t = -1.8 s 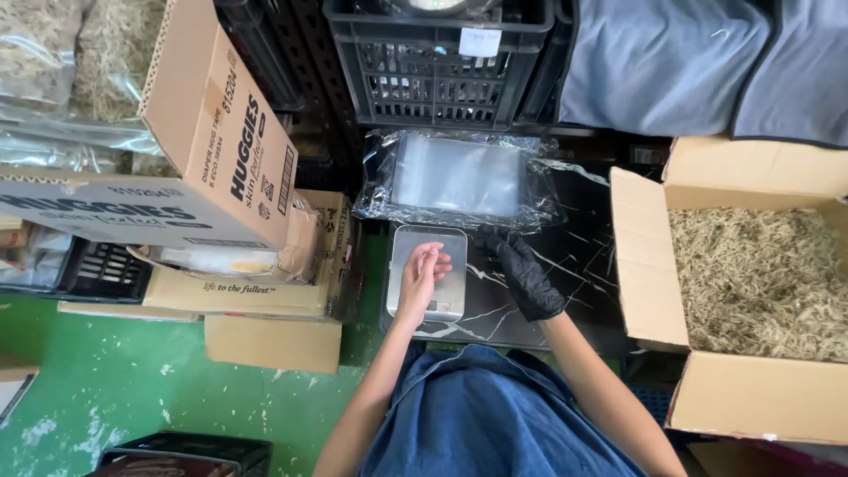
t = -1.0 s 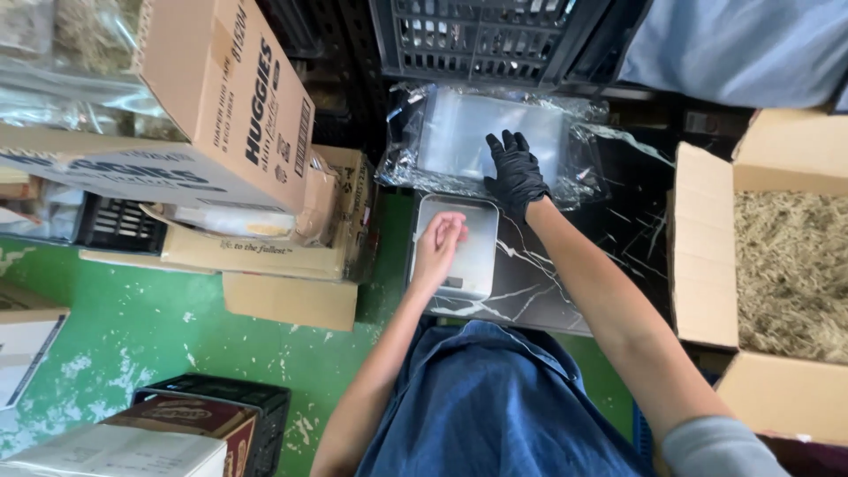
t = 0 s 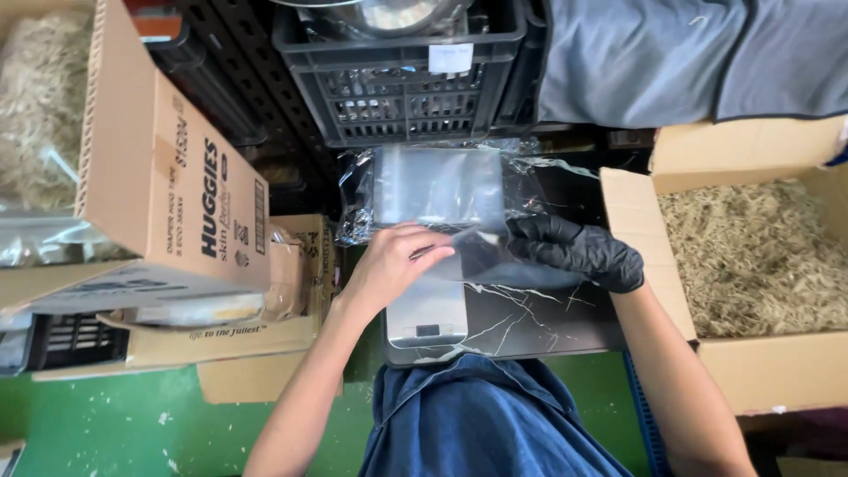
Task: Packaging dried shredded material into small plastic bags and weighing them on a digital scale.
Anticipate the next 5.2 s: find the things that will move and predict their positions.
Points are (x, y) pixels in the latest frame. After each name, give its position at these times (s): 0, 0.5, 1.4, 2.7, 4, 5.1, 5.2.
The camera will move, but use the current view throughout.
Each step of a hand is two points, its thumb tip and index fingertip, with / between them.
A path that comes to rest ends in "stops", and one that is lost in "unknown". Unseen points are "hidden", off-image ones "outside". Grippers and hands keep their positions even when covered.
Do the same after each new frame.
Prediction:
clear plastic zip bag: (504, 258) (484, 226) (462, 282) (470, 288) (463, 311) (432, 288) (442, 294)
left hand: (452, 249)/(457, 245) (458, 266)/(470, 253) (449, 293)/(440, 307) (415, 268)/(407, 261) (384, 283)/(388, 287) (355, 261)/(348, 270) (373, 257)/(366, 260)
right hand: (518, 255)/(519, 255) (470, 261)/(479, 250) (483, 290)/(485, 267) (449, 262)/(451, 245) (447, 304)/(426, 278) (435, 322)/(441, 288) (446, 325)/(453, 278)

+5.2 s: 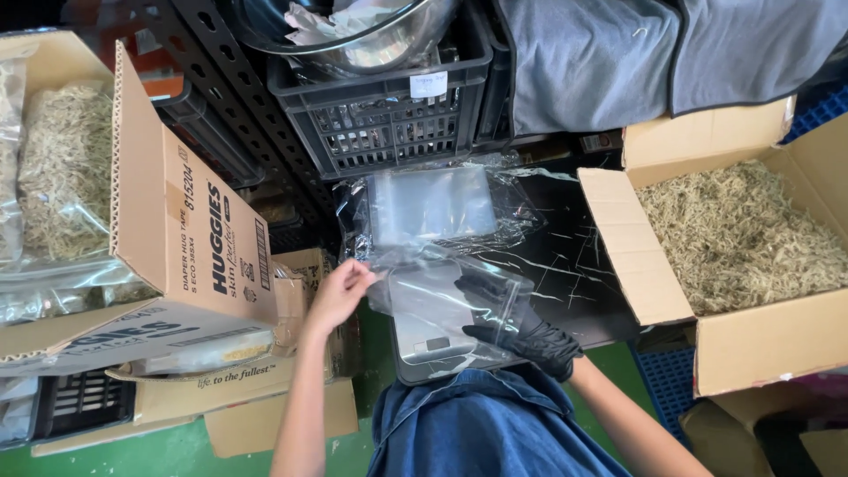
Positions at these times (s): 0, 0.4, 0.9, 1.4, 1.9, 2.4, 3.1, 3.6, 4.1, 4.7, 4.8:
clear plastic zip bag: (448, 301) (486, 292) (660, 228) (762, 155) (715, 163) (749, 194) (726, 199) (724, 201) (714, 194) (684, 214) (685, 212)
handful of dried shreds: hidden hidden hidden hidden (644, 207) (821, 185) (771, 189) (746, 203) hidden hidden hidden
left hand: (377, 276)/(370, 280) (550, 352)/(607, 278) (796, 252)/outside (776, 184)/(750, 106) (741, 185)/(682, 127) (771, 236)/(759, 178) (770, 236)/(757, 180) (784, 235)/(761, 182) (765, 222)/(745, 174) (506, 279)/(504, 265) (445, 340)/(437, 324)
right hand: (456, 330)/(456, 284) (546, 281)/(539, 255) (764, 256)/(757, 237) (623, 246)/(621, 196) (648, 224)/(631, 204) (811, 199)/(803, 168) outside (750, 210)/(732, 191) (710, 201)/(712, 205) (706, 213)/(683, 198) (709, 220)/(681, 202)

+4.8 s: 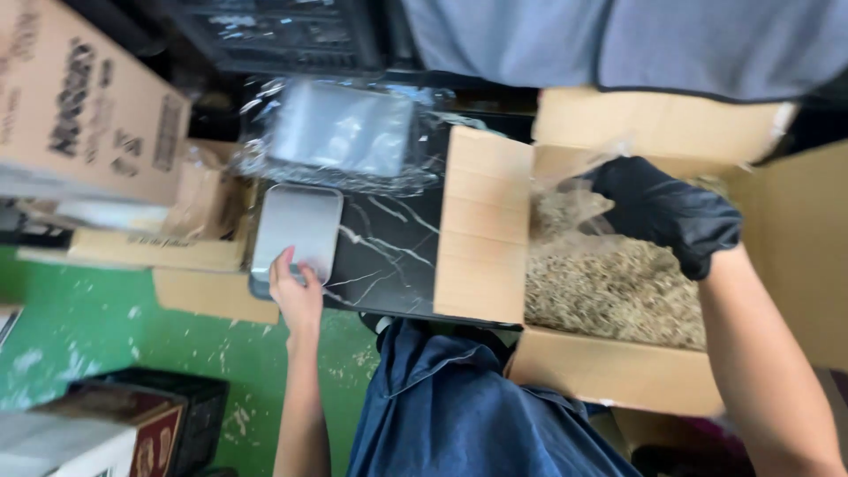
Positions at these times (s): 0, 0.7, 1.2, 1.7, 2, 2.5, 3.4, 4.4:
clear plastic zip bag: (570, 212) (560, 200) (605, 220) (640, 190) (635, 193) (629, 194) (630, 202) (629, 214)
handful of dried shreds: hidden hidden hidden hidden hidden (685, 183) (707, 186) (670, 203)
left hand: (298, 266)/(292, 248) (292, 297)/(263, 259) (637, 298)/(697, 173) (661, 248)/(653, 181) (658, 251)/(646, 180) (650, 257)/(640, 176) (665, 253)/(661, 183) (658, 249)/(650, 195)
right hand: (590, 229)/(571, 199) (565, 222)/(552, 182) (601, 227)/(610, 208) (664, 210)/(678, 175) (636, 208)/(655, 176) (657, 210)/(659, 177) (687, 214)/(720, 145) (696, 215)/(710, 182)

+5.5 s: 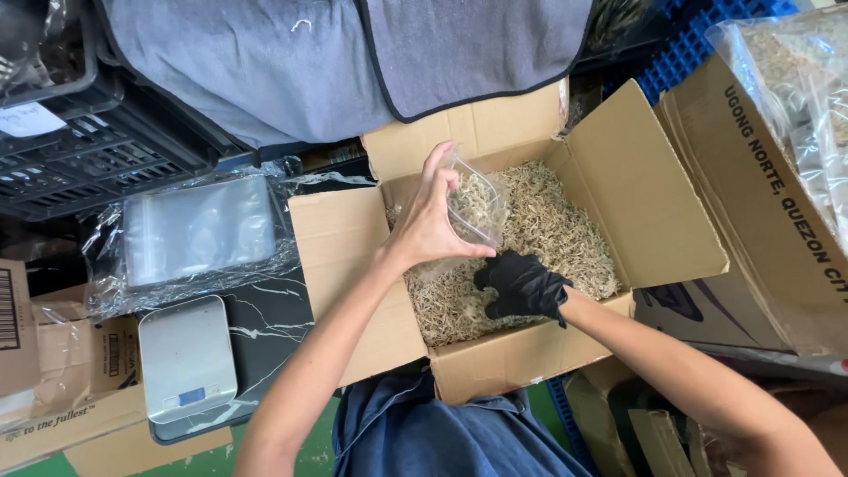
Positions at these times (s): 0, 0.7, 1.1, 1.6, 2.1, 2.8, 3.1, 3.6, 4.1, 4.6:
clear plastic zip bag: (461, 209) (464, 206) (481, 216) (467, 220) (465, 219) (465, 225) (462, 223) (448, 232) (446, 234) (452, 222)
handful of dried shreds: hidden (506, 258) (504, 187) (484, 198) (484, 197) (508, 187) (483, 197) hidden hidden hidden
left hand: (498, 255)/(460, 188) (494, 242)/(456, 181) (514, 264)/(482, 199) (509, 245)/(471, 193) (504, 241)/(479, 168) (505, 247)/(494, 183) (492, 246)/(477, 170) (432, 212)/(465, 167) (439, 203)/(445, 195) (445, 219)/(449, 211)
right hand: (491, 340)/(463, 287) (497, 279)/(492, 244) (503, 222)/(492, 156) (468, 207)/(460, 184) (467, 152)/(467, 91) (504, 213)/(500, 151) (493, 204)/(472, 179) (468, 210)/(462, 199) (463, 216)/(449, 205) (492, 261)/(486, 194)

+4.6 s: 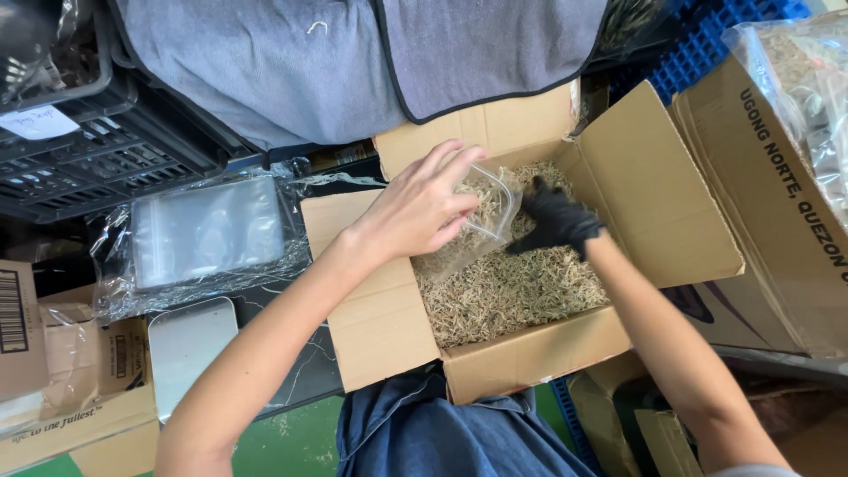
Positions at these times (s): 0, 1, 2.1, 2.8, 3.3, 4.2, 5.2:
clear plastic zip bag: (466, 223) (479, 223) (468, 236) (459, 240) (453, 240) (463, 230) (440, 222)
handful of dried shreds: hidden (547, 185) (495, 186) hidden hidden hidden hidden
left hand: (459, 219)/(463, 211) (470, 216)/(474, 215) (460, 216)/(471, 203) (453, 213)/(456, 214) (445, 218)/(450, 217) (454, 220)/(455, 218) (430, 211)/(428, 208)
right hand: (502, 261)/(495, 194) (548, 214)/(533, 142) (514, 186)/(501, 128) (471, 211)/(472, 206) (446, 232)/(440, 217) (461, 181)/(448, 172) (431, 239)/(465, 152)

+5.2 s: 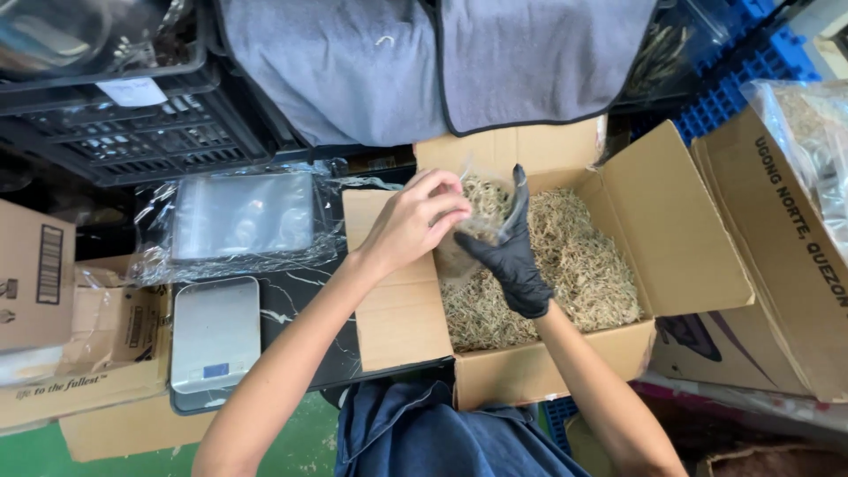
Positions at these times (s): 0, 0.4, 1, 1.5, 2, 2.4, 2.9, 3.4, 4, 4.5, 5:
clear plastic zip bag: (473, 225) (406, 162) (173, 292) (179, 295) (199, 251) (222, 234) (134, 279) (124, 282) (106, 295) (130, 296) (166, 309)
left hand: (466, 213)/(465, 210) (369, 243)/(300, 103) (188, 337)/(123, 284) (182, 356)/(103, 294) (211, 368)/(175, 333) (211, 370)/(175, 332) (149, 339)/(73, 236) (120, 337)/(91, 291) (123, 340)/(94, 304) (133, 349)/(108, 306) (179, 346)/(153, 292)
right hand: (461, 242)/(503, 165) (401, 220)/(445, 74) (235, 309)/(210, 284) (248, 313)/(209, 254) (207, 257)/(208, 209) (233, 262)/(236, 180) (128, 300)/(130, 216) (160, 311)/(152, 233) (118, 320)/(114, 265) (167, 322)/(165, 291) (169, 339)/(170, 326)

